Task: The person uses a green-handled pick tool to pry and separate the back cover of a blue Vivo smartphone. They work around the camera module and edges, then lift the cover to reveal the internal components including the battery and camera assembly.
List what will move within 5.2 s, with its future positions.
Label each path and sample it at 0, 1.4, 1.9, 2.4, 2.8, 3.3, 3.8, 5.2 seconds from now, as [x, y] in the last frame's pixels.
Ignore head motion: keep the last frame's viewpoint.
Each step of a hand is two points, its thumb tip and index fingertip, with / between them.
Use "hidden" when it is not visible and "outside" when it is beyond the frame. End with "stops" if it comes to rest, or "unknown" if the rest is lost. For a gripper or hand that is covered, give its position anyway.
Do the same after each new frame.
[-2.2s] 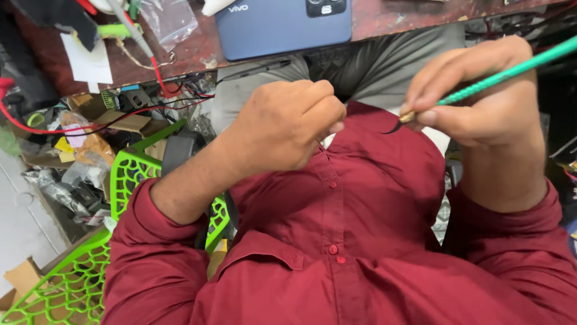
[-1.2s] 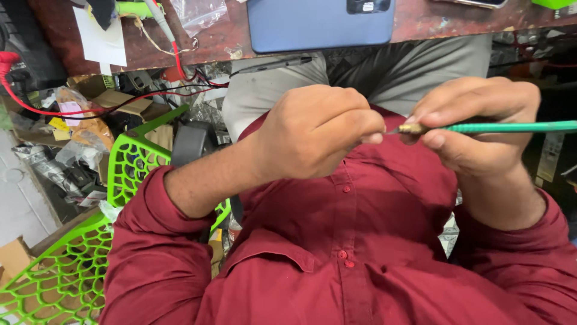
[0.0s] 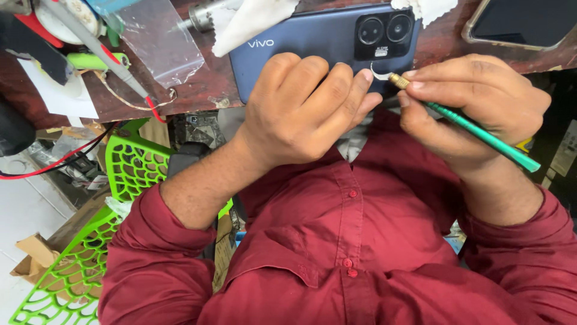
green-handled pick tool: [455, 118] [457, 110] [466, 110] [512, 101] [506, 103] [507, 101] [522, 100] [427, 122]
blue Vivo smartphone: [323, 51] [323, 51] [323, 51] [323, 51] [323, 51] [323, 51] [311, 57] [300, 66]
left hand: [364, 91]/[365, 69] [362, 90]/[353, 76] [357, 91]/[341, 90] [365, 90]/[372, 52] [364, 88]/[364, 61] [365, 94]/[356, 66] [355, 103]/[363, 75] [362, 109]/[356, 58]
right hand: [407, 89]/[418, 82] [406, 88]/[414, 82] [411, 87]/[415, 78] [470, 90]/[490, 75] [461, 89]/[480, 76] [462, 85]/[475, 78] [469, 78]/[478, 59] [401, 80]/[417, 82]

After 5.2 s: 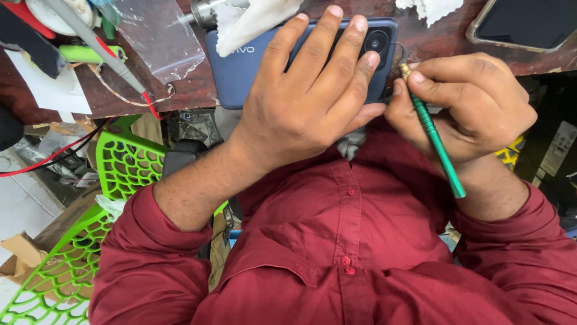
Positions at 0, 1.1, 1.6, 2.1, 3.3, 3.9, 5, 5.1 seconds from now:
green-handled pick tool: [426, 121] [436, 114] [441, 116] [441, 116] [439, 118] [442, 112] [444, 116] [440, 110]
right hand: [402, 79]/[418, 81] [406, 71]/[423, 79] [407, 77]/[424, 77] [406, 74]/[426, 77] [407, 74]/[426, 79] [412, 74]/[425, 74] [411, 76]/[426, 77] [411, 70]/[426, 77]

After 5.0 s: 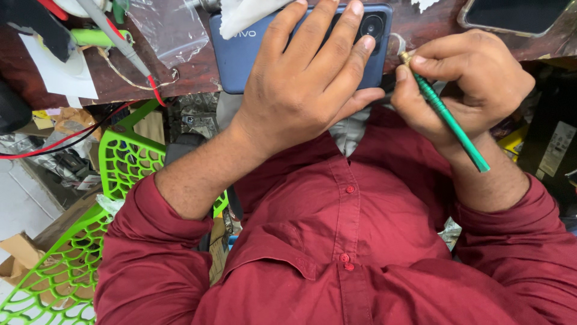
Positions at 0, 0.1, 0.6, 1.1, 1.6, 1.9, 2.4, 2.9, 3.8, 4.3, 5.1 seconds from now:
green-handled pick tool: [436, 102] [433, 97] [440, 103] [416, 175] [365, 181] [374, 166] [386, 146] [359, 158] [350, 169] [367, 173] [385, 169]
left hand: [357, 95]/[354, 40] [358, 95]/[354, 40] [360, 97]/[354, 43] [359, 152]/[357, 140] [328, 153]/[306, 148] [369, 171]/[344, 166] [361, 160]/[356, 141] [341, 175]/[335, 177] [337, 188]/[326, 184] [322, 178]/[321, 176] [358, 174]/[354, 169]
right hand: [404, 65]/[419, 64] [405, 58]/[419, 64] [410, 71]/[427, 72] [370, 154]/[380, 155] [468, 295]/[380, 197] [367, 163]/[352, 144] [391, 156]/[369, 139] [357, 163]/[353, 147] [353, 176]/[347, 164] [366, 179]/[348, 167] [369, 166]/[357, 153]

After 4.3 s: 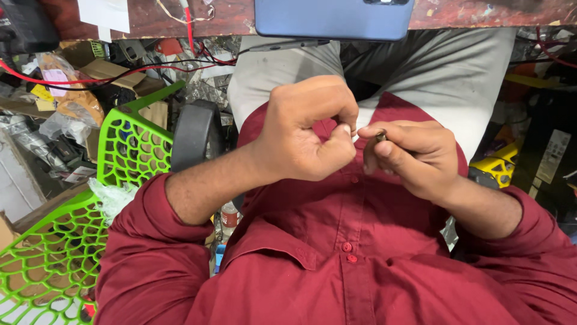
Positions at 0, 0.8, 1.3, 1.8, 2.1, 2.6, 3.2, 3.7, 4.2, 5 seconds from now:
green-handled pick tool: [380, 137] [398, 138] [393, 123] [432, 75] [428, 72] [437, 62] [446, 68] [455, 74] [451, 66] [446, 66]
left hand: [340, 128]/[340, 123] [377, 122]/[374, 114] [373, 114]/[365, 102] [378, 49]/[375, 5] [380, 44]/[383, 8] [378, 43]/[376, 9] [372, 44]/[364, 23] [366, 49]/[365, 21] [366, 52]/[367, 25] [366, 51]/[360, 30]
right hand: [380, 144]/[362, 131] [382, 135]/[370, 121] [382, 125]/[374, 111] [419, 75]/[416, 62] [416, 71]/[414, 61] [434, 63]/[427, 44] outside [420, 57]/[431, 33] [412, 51]/[420, 35] [411, 56]/[417, 37]

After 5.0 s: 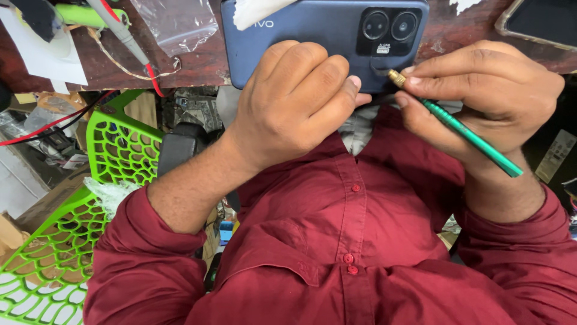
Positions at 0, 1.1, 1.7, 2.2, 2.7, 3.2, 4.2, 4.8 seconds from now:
green-handled pick tool: [447, 118] [483, 114] [454, 115] [451, 112] [472, 118] [489, 125] [501, 113] [499, 112]
left hand: [358, 99]/[350, 81] [361, 94]/[357, 79] [361, 95]/[353, 82] [362, 94]/[355, 82] [362, 95]/[355, 83] [352, 96]/[378, 68] [366, 96]/[371, 95] [353, 92]/[368, 81]
right hand: [408, 98]/[416, 82] [429, 98]/[449, 89] [405, 92]/[417, 85] [412, 91]/[427, 88] [429, 88]/[447, 89] [445, 95]/[467, 95] [453, 81]/[478, 79] [450, 82]/[473, 79]

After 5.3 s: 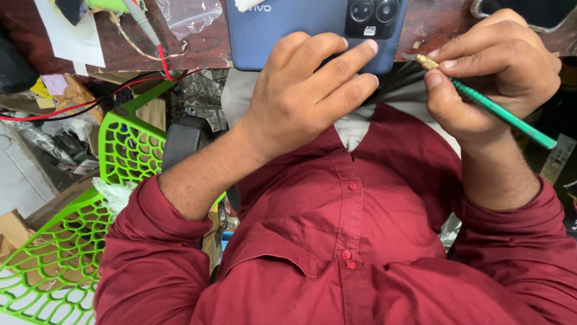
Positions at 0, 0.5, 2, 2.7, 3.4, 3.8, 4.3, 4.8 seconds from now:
green-handled pick tool: [476, 97] [486, 96] [432, 128] [473, 72] [464, 80] [460, 83] [457, 81] [456, 74]
blue Vivo smartphone: [315, 29] [333, 32] [331, 37] [332, 33] [335, 36] [337, 34] stops
left hand: [349, 86]/[362, 78] [359, 121]/[365, 118] [357, 137]/[339, 130] [374, 85]/[364, 59] [374, 79]/[379, 39] stops
right hand: [431, 71]/[451, 68] [441, 69]/[463, 64] [406, 136]/[410, 129] [433, 53]/[443, 50] [424, 61]/[436, 56] [421, 63]/[431, 58] [421, 63]/[430, 58] [414, 62]/[428, 55]

